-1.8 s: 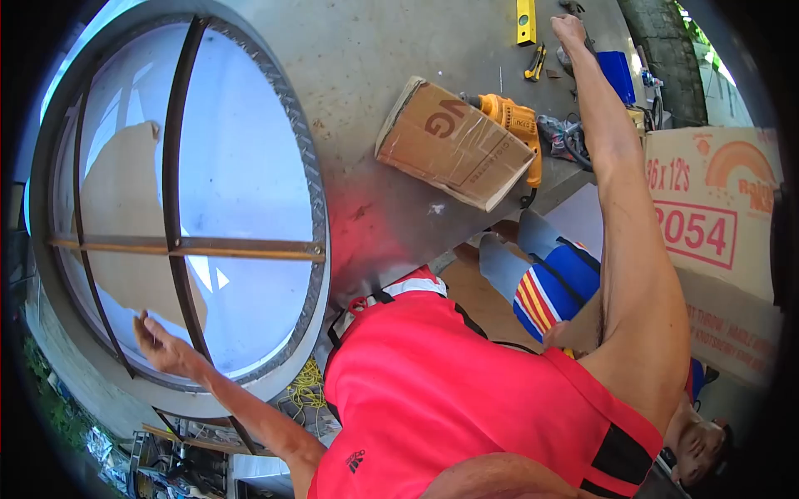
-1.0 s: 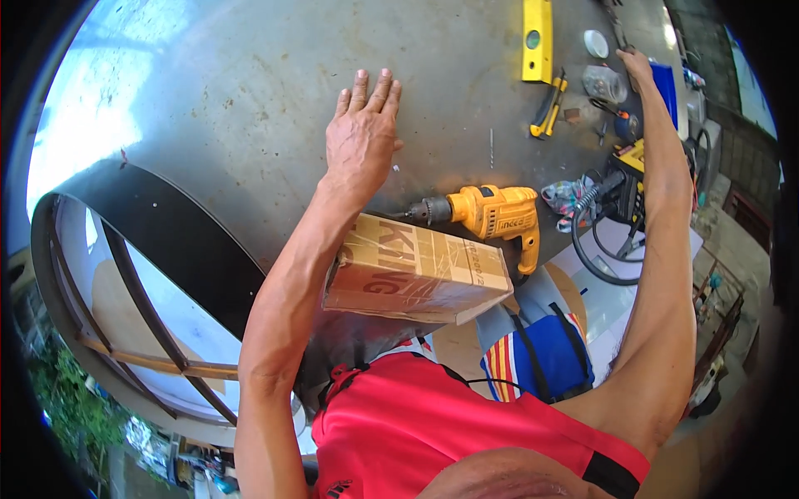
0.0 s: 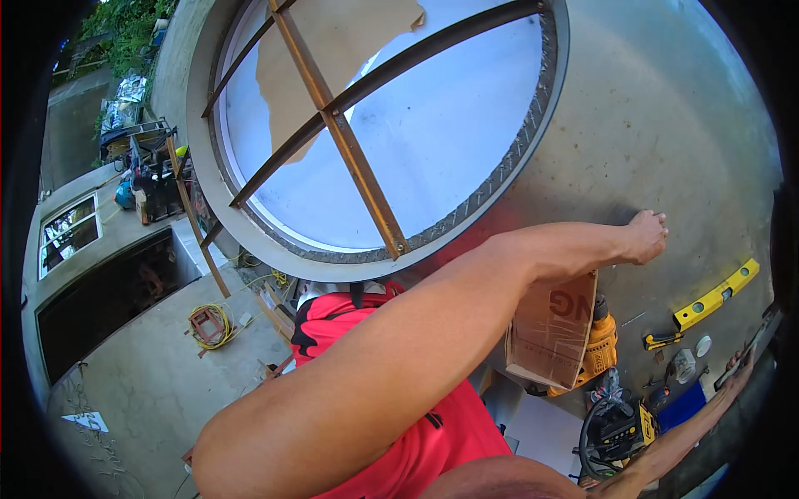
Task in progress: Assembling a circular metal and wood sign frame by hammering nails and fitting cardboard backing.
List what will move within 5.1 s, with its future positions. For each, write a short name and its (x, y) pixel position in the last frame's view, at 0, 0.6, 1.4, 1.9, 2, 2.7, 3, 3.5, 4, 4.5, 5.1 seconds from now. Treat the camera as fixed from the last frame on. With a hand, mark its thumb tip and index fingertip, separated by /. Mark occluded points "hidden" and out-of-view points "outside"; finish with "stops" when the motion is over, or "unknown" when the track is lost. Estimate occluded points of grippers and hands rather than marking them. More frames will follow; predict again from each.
claw hammer with worn dark handle: (747, 351) hidden (280, 6) (285, 13) (286, 11) (291, 5) (280, 22) (280, 21) (284, 23) (293, 21) (287, 25)
left hand: (647, 249)/(655, 241) (268, 45)/(277, 47) (312, 16)/(316, 19) (311, 18)/(315, 20) (312, 17)/(316, 21) (319, 24)/(324, 29) (320, 24)/(325, 31) (320, 25)/(324, 32) (317, 24)/(320, 31) (322, 25)/(326, 31) (321, 25)/(328, 30)

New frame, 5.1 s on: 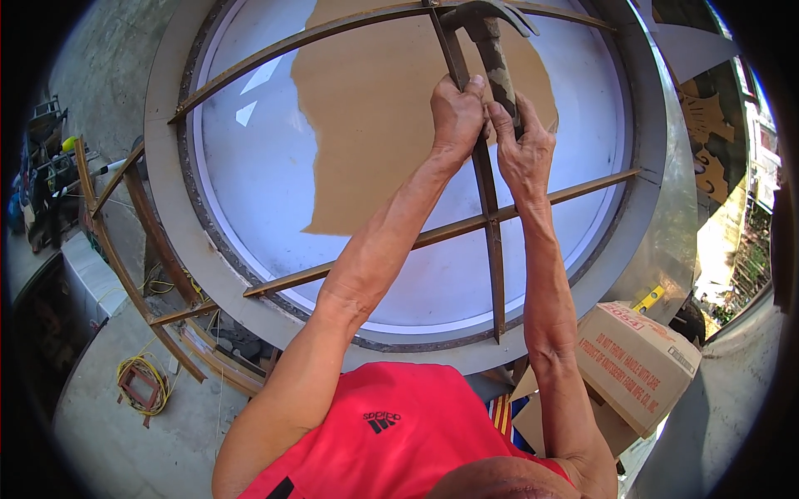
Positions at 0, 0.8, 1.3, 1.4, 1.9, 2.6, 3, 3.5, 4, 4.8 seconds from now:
claw hammer with worn dark handle: (499, 81) (556, 91) (546, 95) (537, 88) (508, 81) (507, 83) (498, 78) (519, 88) (526, 94) (512, 91)
left hand: (479, 76)/(483, 87) (397, 5)/(420, 10) (395, 7)/(425, 9) (399, 9)/(428, 9) (407, 14)/(430, 12) (454, 31)/(442, 9) (461, 42)/(447, 9) (453, 37)/(445, 12) (451, 40)/(458, 58) (450, 44)/(451, 62)
right hand: (494, 102)/(505, 91) (556, 97)/(547, 96) (546, 106)/(541, 101) (533, 106)/(531, 102) (503, 98)/(507, 90) (503, 103)/(504, 93) (497, 98)/(500, 87) (520, 105)/(514, 99) (534, 94)/(512, 104) (518, 92)/(498, 101)

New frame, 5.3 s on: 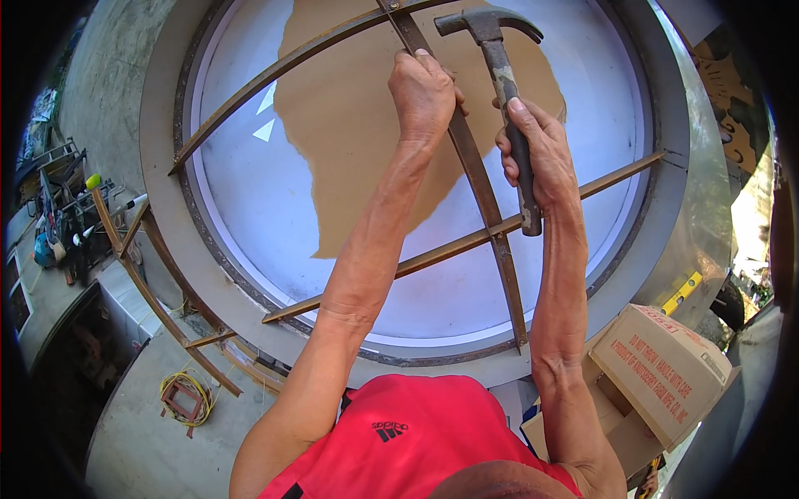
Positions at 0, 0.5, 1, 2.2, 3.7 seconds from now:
claw hammer with worn dark handle: (508, 96) (600, 192) (554, 293) (544, 298) (587, 281)
left hand: (424, 47)/(434, 64) (488, 134)/(476, 143) (496, 172)/(497, 187) (495, 192)/(485, 199) (481, 207)/(474, 195)
right hand: (514, 98)/(496, 107) (611, 208)/(581, 197) (545, 316)/(557, 290) (531, 316)/(549, 294) (576, 306)/(581, 282)

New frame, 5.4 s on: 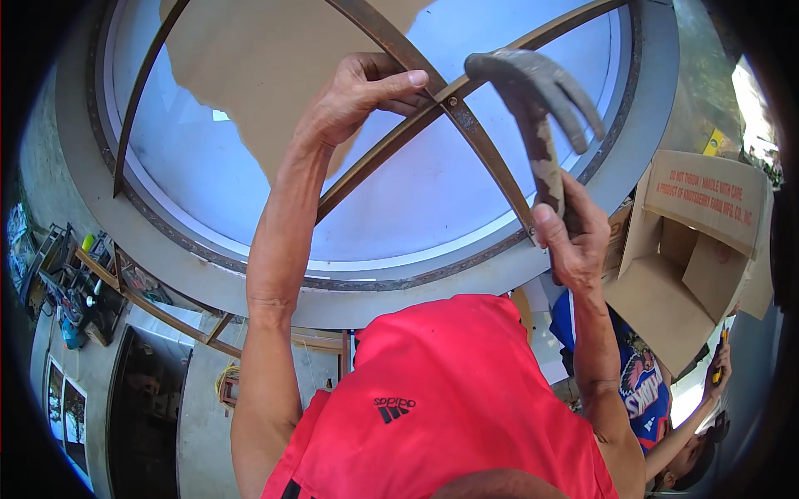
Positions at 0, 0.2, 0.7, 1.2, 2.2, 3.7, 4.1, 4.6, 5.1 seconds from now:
claw hammer with worn dark handle: (546, 168) (576, 137) (576, 114) (574, 111) (575, 112) (661, 102) (635, 78) (627, 71) (623, 68)
left hand: (421, 74)/(425, 72) (427, 83)/(424, 78) (436, 86)/(427, 78) outside outside (302, 203)/(312, 201) (346, 275)/(343, 265) (376, 277)/(362, 272) (375, 277)/(365, 266)
right hand: (537, 207)/(542, 171) (566, 177)/(566, 150) (568, 150)/(564, 127) (569, 147)/(563, 129) (569, 147)/(563, 128) (662, 88)/(656, 91) (641, 68)/(632, 67) (620, 60)/(613, 64) (619, 61)/(613, 63)

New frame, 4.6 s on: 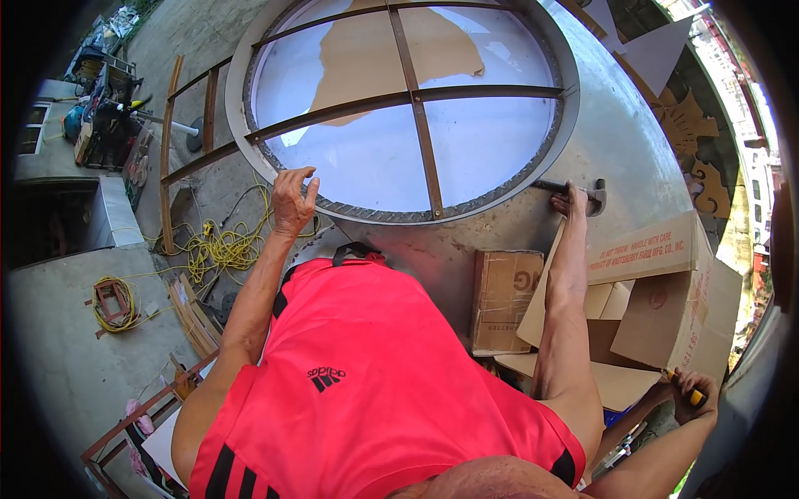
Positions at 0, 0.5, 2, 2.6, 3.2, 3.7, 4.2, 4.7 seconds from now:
claw hammer with worn dark handle: (574, 191) (572, 191) (505, 125) (473, 80) (471, 71) (494, 115) (504, 157) (501, 171)
left hand: (315, 181)/(312, 170) (315, 179)/(315, 172) (403, 55)/(413, 66) (393, 28)/(409, 41) (377, 72)/(371, 83) (384, 66)/(388, 81) (419, 64)/(413, 73) (420, 68)/(414, 75)
right hand: (569, 178)/(565, 187) (569, 181)/(566, 188) (491, 129)/(499, 129) (470, 78)/(465, 86) (472, 62)/(464, 70) (494, 109)/(483, 111) (503, 158)/(493, 152) (500, 170)/(491, 165)

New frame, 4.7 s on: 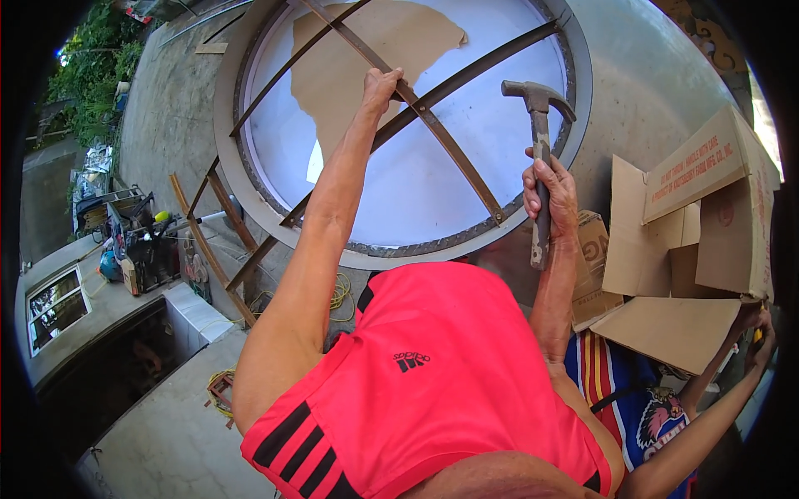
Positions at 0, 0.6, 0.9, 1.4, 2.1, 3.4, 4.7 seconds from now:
claw hammer with worn dark handle: (542, 157) (546, 164) (533, 161) (513, 149) (498, 130) (508, 114) (384, 37)
left hand: (402, 68)/(401, 77) (370, 50)/(385, 57) (371, 51)/(387, 58) (384, 54)/(389, 62) (388, 54)/(398, 67) (394, 86)/(414, 102) (347, 33)/(348, 29)
right hand: (541, 160)/(529, 152) (545, 169)/(534, 161) (532, 166)/(523, 159) (509, 150)/(503, 149) (495, 134)/(491, 136) (504, 122)/(504, 125) (382, 46)/(388, 39)

